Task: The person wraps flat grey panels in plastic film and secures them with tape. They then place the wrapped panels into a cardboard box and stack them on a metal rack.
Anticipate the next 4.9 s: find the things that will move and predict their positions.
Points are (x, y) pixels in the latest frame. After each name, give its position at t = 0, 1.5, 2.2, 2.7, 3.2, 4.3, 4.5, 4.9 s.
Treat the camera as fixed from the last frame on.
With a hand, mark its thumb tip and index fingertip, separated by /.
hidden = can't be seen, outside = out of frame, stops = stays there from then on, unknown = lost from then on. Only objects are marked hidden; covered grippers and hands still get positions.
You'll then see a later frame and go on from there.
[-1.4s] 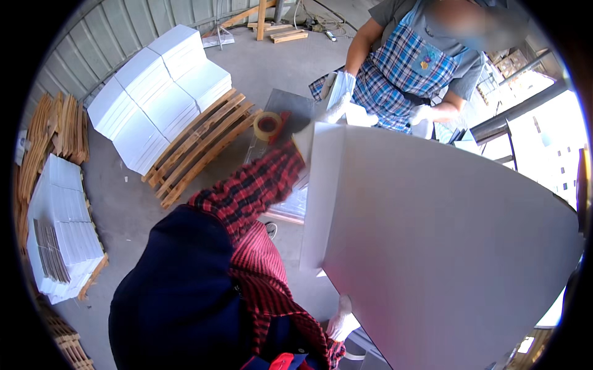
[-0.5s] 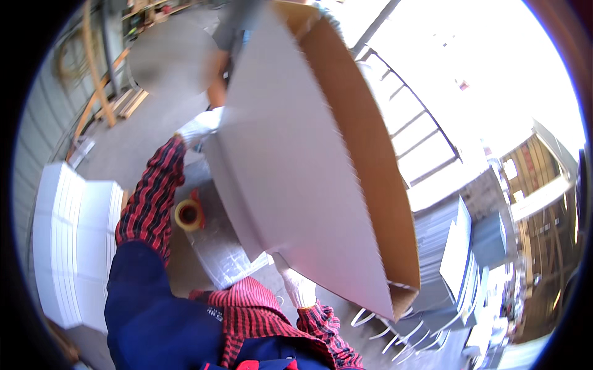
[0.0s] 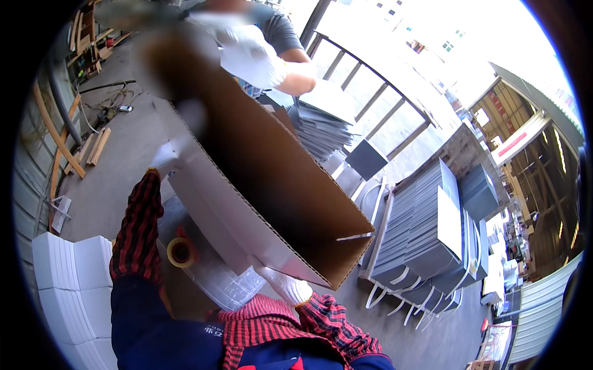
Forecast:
white cardboard box: (259, 171) (228, 217) (238, 218) (234, 224) (229, 240) (229, 205) (241, 209) (237, 213)
red tape dispenser with tape roll: (182, 251) (182, 251) (182, 251) (182, 251) (182, 251) (182, 251) (176, 250) (176, 263)
left hand: (178, 151)/(177, 148) (201, 184)/(199, 188) (210, 179)/(189, 159) (194, 181)/(190, 173) (253, 220)/(255, 210) (264, 210)/(261, 214) (268, 222)/(259, 223) (248, 240)/(246, 232)
right hand: (253, 261)/(255, 255) (270, 264)/(269, 239) (270, 247)/(266, 228) (246, 256)/(249, 228) (247, 251)/(257, 228) (206, 265)/(209, 262) (198, 260)/(202, 258) (211, 270)/(211, 273)

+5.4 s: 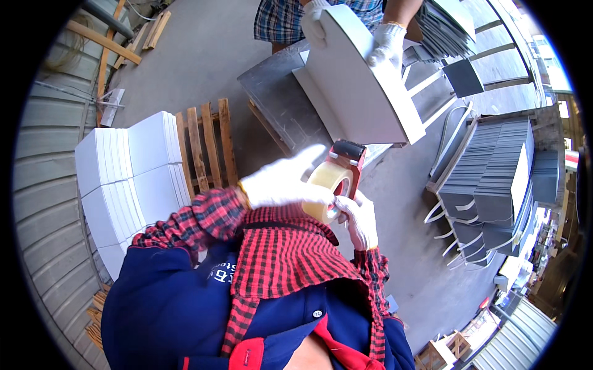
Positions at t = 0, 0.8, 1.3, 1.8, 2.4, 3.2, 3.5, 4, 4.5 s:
red tape dispenser with tape roll: (334, 183) (440, 235) (447, 205) (444, 134) (398, 40) (389, 15) (434, 99) (449, 207) (427, 174)
left hand: (324, 195)/(318, 148) (417, 197)/(417, 186) (428, 171)/(419, 158) (409, 116)/(405, 116) outside (323, 14)/(323, 6) (302, 67)/(309, 72) (373, 114)/(417, 106) (411, 140)/(421, 120)
right hand: (339, 197)/(335, 192) (417, 214)/(431, 187) (422, 202)/(441, 175) (422, 186)/(440, 145) (411, 126)/(423, 87) (391, 92)/(395, 57) (418, 154)/(426, 120) (423, 226)/(435, 203) (408, 186)/(412, 171)

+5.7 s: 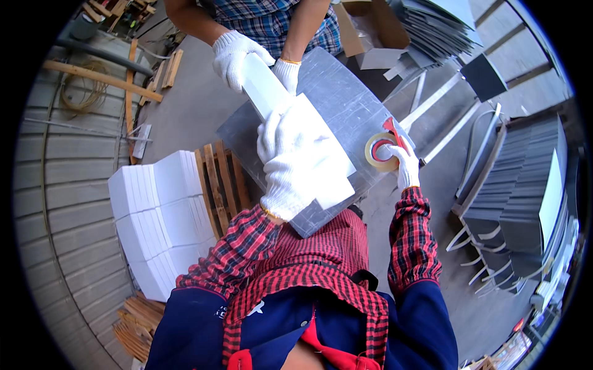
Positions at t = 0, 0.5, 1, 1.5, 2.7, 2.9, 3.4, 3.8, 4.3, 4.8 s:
white cardboard box: (296, 134) (298, 133) (273, 156) (312, 146) (325, 133) (325, 125) (333, 131) (321, 128) (324, 114) (318, 129)
red tape dispenser with tape roll: (385, 148) (394, 134) stops
left hand: (330, 160)/(324, 136) (302, 167)/(276, 134) (276, 187)/(236, 156) (268, 192)/(272, 182) (293, 161)/(293, 139) (297, 155)/(286, 126) (321, 109)/(309, 91) (291, 101)/(286, 92) (348, 194)/(371, 163) (333, 182)/(361, 164)
right hand: (393, 147)/(398, 137) (377, 173)/(375, 175) (328, 173)/(310, 170) (358, 188)/(365, 176) (346, 186)/(366, 170) (347, 188)/(363, 173) (362, 207)/(363, 179) (345, 207)/(346, 184) (337, 211)/(351, 182) (330, 214)/(366, 192)

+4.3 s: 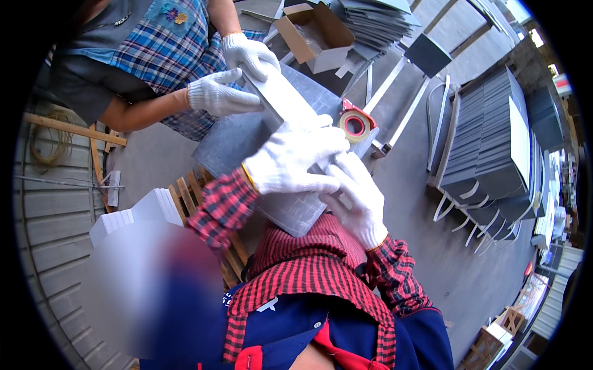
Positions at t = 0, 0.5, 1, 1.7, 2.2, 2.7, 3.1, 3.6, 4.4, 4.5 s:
white cardboard box: (292, 116) (288, 132) (279, 140) (291, 133) (294, 131) (281, 138) stops
red tape dispenser with tape roll: (356, 122) (356, 122) (360, 121) (373, 165) (405, 186) (370, 204) (358, 201) (330, 234) (270, 141) (269, 141)
left hand: (332, 177)/(345, 145) (314, 173)/(335, 150) (302, 166)/(332, 151) (314, 169)/(344, 144) (336, 125)/(344, 132) (347, 163)/(364, 154) (335, 140)/(353, 155) (244, 83)/(254, 79) (251, 85)/(257, 80) (245, 77)/(253, 70)
right hand: (325, 197)/(332, 165) (320, 202)/(347, 172) (364, 131)/(373, 116) (377, 167)/(376, 160) (417, 199)/(435, 170) (378, 220)/(398, 197) (365, 217)/(392, 191) (340, 259)/(353, 219) (280, 171)/(281, 130) (282, 169)/(282, 127)

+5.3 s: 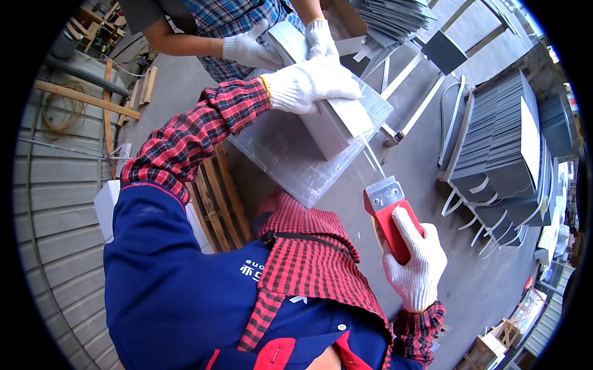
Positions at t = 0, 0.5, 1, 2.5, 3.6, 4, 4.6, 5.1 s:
white cardboard box: (320, 97) (319, 92) (319, 85) (288, 104) (280, 131) (252, 152) (206, 220) (184, 227)
red tape dispenser with tape roll: (392, 217) (382, 213) (391, 199) (373, 102) (378, 107) stops
left hand: (326, 105)/(360, 94) (326, 106)/(356, 97) (362, 135)/(373, 118) (325, 134)/(258, 127) (277, 173)/(271, 166) (242, 191)/(241, 190) (199, 247)/(198, 241) (177, 244)/(173, 242)
right hand: (392, 250)/(400, 214) (383, 241)/(390, 208) (370, 208)/(367, 193) (371, 106)/(369, 89) (328, 104)/(335, 108) (302, 126)/(309, 129) (250, 202)/(258, 203) (199, 218)/(209, 217)

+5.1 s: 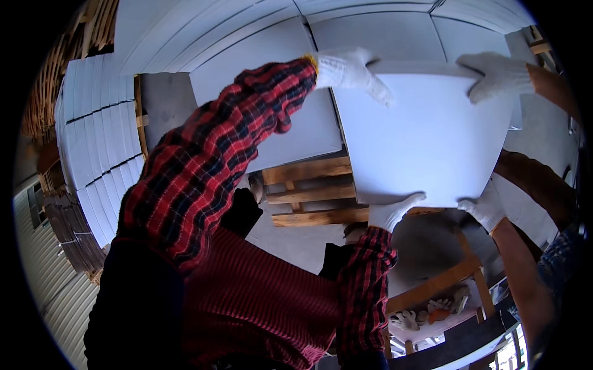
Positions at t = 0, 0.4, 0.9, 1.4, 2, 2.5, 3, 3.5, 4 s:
white cardboard box: (422, 134) (412, 131) (403, 121) (392, 81) (400, 69) (400, 69) (400, 69) (400, 69) hidden
left hand: (389, 106)/(378, 68) (353, 63)/(342, 30) (295, 79)/(288, 47) (294, 79)/(288, 48) (253, 186)/(263, 177) (204, 166)/(201, 161) outside/(330, 368) (366, 329)/(364, 320) outside/(369, 369)
right hand: (432, 196)/(413, 180) (419, 183)/(407, 178) (414, 183)/(401, 177) (408, 137)/(399, 140) (308, 342)/(312, 337) (274, 329)/(274, 319) (270, 344)/(268, 339) (279, 364)/(278, 359) (301, 366)/(302, 362)

